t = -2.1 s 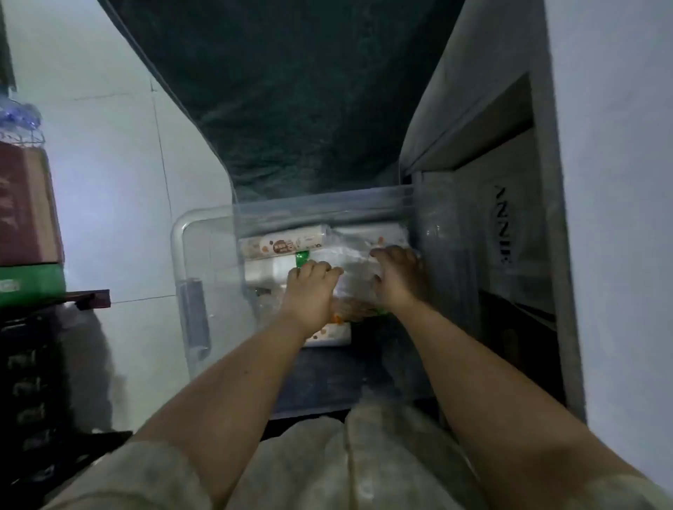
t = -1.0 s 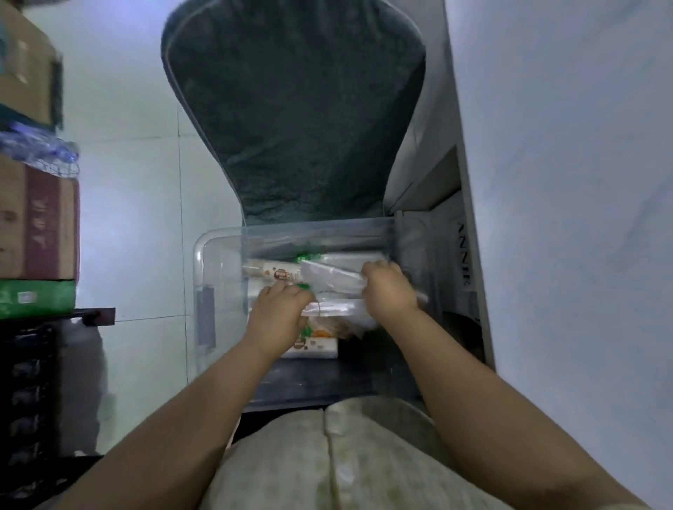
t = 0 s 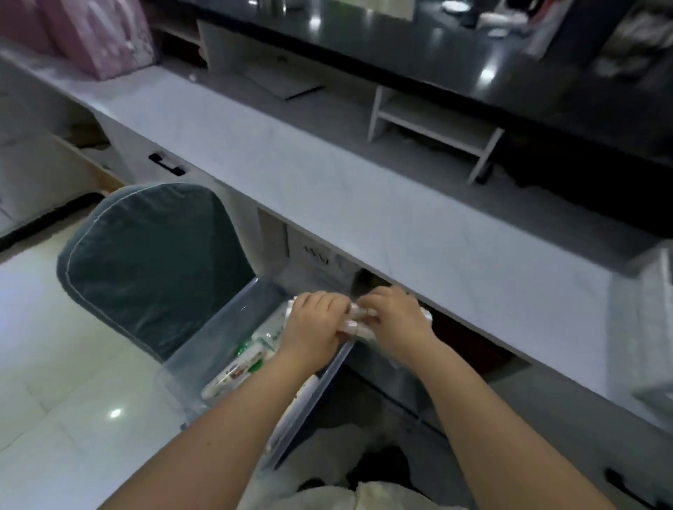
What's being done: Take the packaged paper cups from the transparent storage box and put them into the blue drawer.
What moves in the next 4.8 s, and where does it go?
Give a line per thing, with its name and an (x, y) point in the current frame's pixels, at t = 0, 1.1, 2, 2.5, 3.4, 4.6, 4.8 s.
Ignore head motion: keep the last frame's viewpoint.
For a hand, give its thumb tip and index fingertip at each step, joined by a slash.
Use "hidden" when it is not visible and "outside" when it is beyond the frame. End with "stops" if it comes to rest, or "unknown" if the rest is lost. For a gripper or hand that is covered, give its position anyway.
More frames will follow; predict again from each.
banded bundle of clear plastic bags: (357, 318) outside outside outside outside outside outside
left hand: (343, 330)/(345, 315) outside outside outside outside outside outside
right hand: (361, 312)/(353, 299) outside outside outside outside outside outside

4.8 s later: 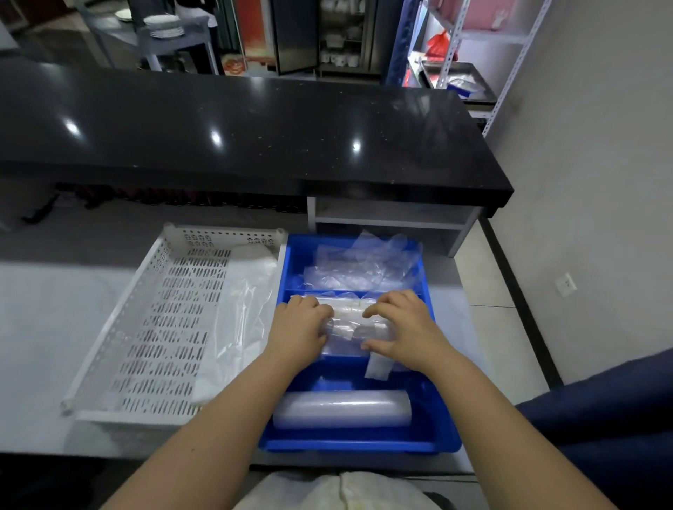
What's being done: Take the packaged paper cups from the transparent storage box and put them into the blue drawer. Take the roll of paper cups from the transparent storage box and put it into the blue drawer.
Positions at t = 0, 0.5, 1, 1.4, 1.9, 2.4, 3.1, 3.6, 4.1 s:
crumpled clear plastic bags: (352, 334) (349, 335) (347, 330) (348, 331) (366, 326) stops
left hand: (328, 330)/(332, 312) (318, 343)/(335, 324) (323, 332)/(336, 311) (324, 329)/(329, 310) (173, 362)/(163, 341) outside outside outside outside
right hand: (363, 346)/(364, 316) (369, 357)/(361, 331) (375, 337)/(368, 309) (366, 336)/(366, 316) (197, 348)/(188, 330) outside outside outside outside

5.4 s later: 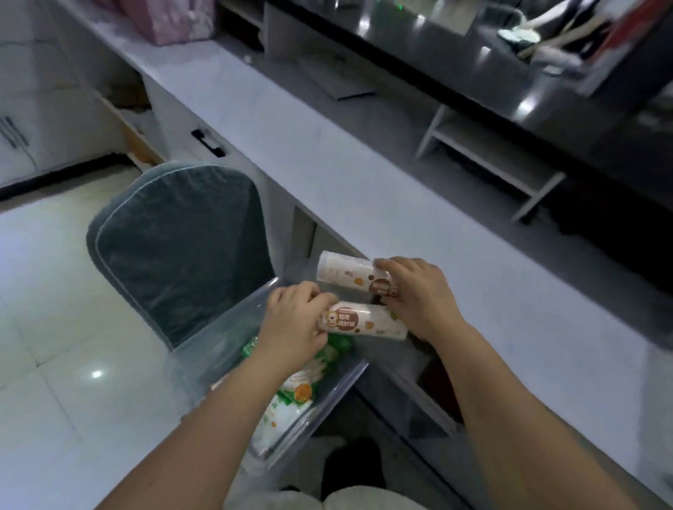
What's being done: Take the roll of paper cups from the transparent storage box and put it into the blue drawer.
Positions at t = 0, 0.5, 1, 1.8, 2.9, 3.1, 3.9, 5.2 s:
white roll with brown printed label: (363, 276) outside outside outside outside outside outside hidden
white roll with brown printed label: (357, 320) (647, 449) outside outside outside outside outside outside
left hand: (325, 333)/(334, 302) (587, 428)/(626, 402) outside outside outside outside outside outside
right hand: (385, 298)/(379, 262) outside outside outside outside outside outside outside

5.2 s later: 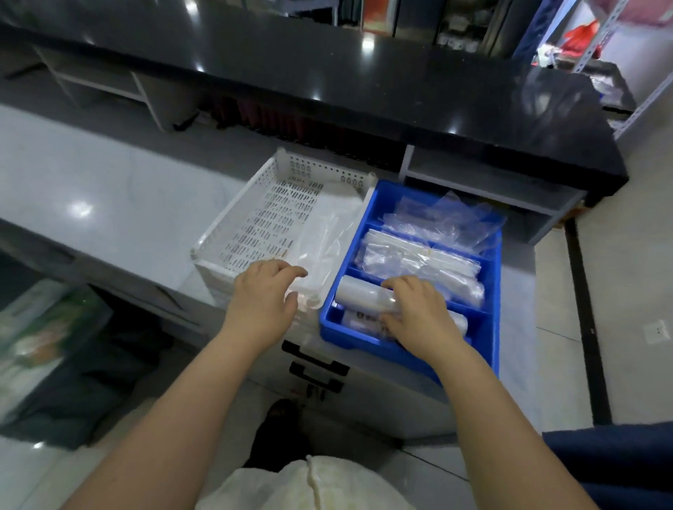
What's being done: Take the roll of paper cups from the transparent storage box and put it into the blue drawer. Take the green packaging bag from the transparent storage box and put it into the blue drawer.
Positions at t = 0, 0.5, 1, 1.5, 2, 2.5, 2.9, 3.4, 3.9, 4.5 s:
plain translucent plastic roll: (394, 306) (387, 318) stops
green disposable glove packs: (42, 326) (42, 326) (42, 326) (42, 326) (40, 324) (52, 329) (51, 334) (6, 316) outside (58, 229)
left hand: (293, 293)/(301, 271) (86, 286)/(90, 261) outside outside outside (4, 317)/(7, 308) outside outside outside outside
right hand: (383, 313)/(383, 283) (131, 281)/(117, 266) outside outside (24, 293)/(20, 292) (33, 297)/(30, 293) (37, 317)/(32, 313) outside outside (5, 228)/outside

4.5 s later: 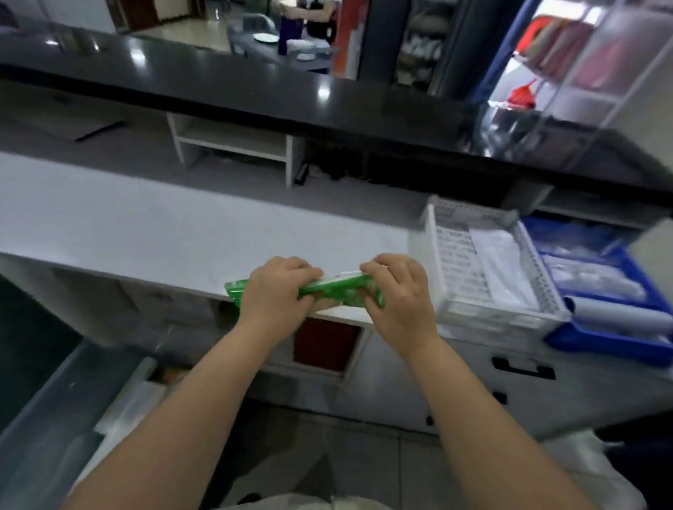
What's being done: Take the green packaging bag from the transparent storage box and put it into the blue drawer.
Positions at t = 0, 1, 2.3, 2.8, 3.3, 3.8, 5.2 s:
green disposable glove packs: (321, 289) (599, 206) (591, 197) (587, 198) (597, 202) (623, 224) (600, 227)
loose clear plastic gloves: (576, 242) (576, 242) (565, 260) (553, 268) (576, 259) (639, 265) (576, 261)
left hand: (308, 298)/(317, 277) (579, 195)/(594, 183) (585, 192)/(592, 178) (576, 194)/(584, 180) (585, 193)/(591, 182) (614, 211)/(613, 205) (581, 262)/(572, 254)
right hand: (365, 290)/(368, 269) (631, 278)/(631, 263) (574, 267)/(557, 248) (562, 269)/(546, 261) (593, 255)/(573, 244) (665, 269)/(659, 256) (617, 264)/(606, 253)

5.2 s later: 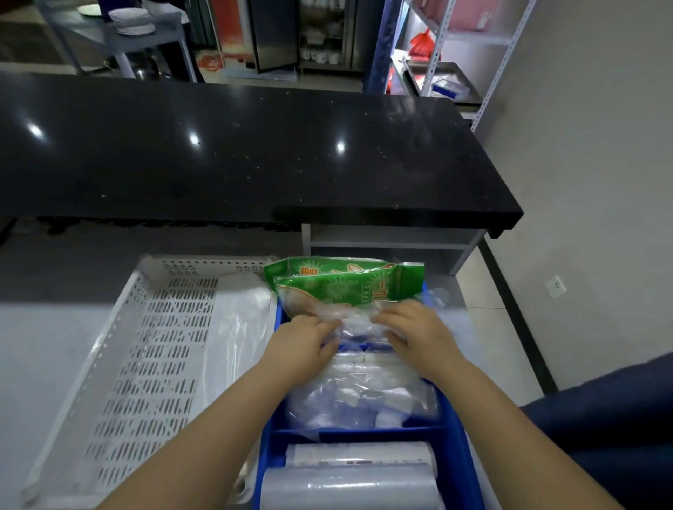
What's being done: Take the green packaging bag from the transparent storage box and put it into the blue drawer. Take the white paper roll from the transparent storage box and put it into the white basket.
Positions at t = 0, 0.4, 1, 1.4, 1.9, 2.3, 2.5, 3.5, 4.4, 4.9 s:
loose clear plastic gloves: (357, 321) (355, 332) (390, 315) (390, 315) hidden hidden hidden hidden hidden hidden
left hand: (337, 339)/(340, 319) (347, 347)/(341, 339) (275, 349)/(271, 327) outside/(13, 480) outside unknown
right hand: (387, 334)/(374, 319) (360, 342)/(364, 342) (303, 343)/(286, 323) (102, 501)/(54, 482) outside outside outside outside outside outside

